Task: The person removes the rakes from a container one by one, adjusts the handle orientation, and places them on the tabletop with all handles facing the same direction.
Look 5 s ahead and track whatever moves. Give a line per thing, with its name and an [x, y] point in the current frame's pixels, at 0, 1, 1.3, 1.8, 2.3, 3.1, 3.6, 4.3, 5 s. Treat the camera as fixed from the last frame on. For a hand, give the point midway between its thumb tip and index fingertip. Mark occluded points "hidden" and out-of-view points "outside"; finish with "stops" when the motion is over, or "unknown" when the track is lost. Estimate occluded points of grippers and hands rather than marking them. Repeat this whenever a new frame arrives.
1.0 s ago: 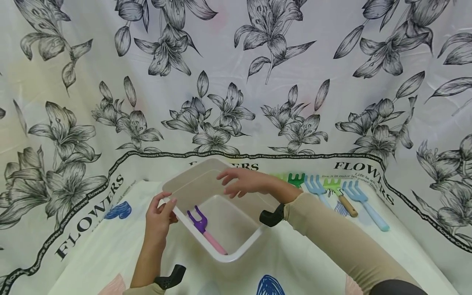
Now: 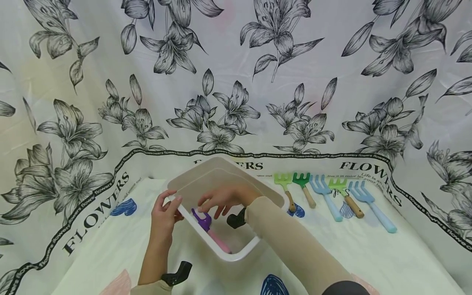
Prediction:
purple rake with pink handle: [210, 232] [209, 230] [211, 227] [218, 226] [215, 221] [223, 197] [227, 195] [249, 167] [291, 170]
right hand: [192, 210] [201, 243] [206, 244] [205, 243] [196, 222] [214, 193] [229, 175] [268, 152] [306, 153]

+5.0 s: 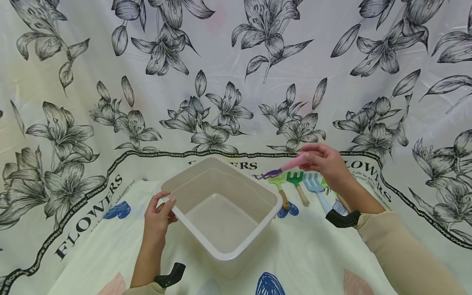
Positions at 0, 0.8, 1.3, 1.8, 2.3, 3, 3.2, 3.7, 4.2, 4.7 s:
purple rake with pink handle: [283, 169] [299, 196] [306, 211] [306, 230] [302, 242] stops
right hand: [298, 152] [303, 174] [306, 195] [304, 235] [300, 253] [294, 248] [295, 247] [290, 199] [284, 193] [283, 196]

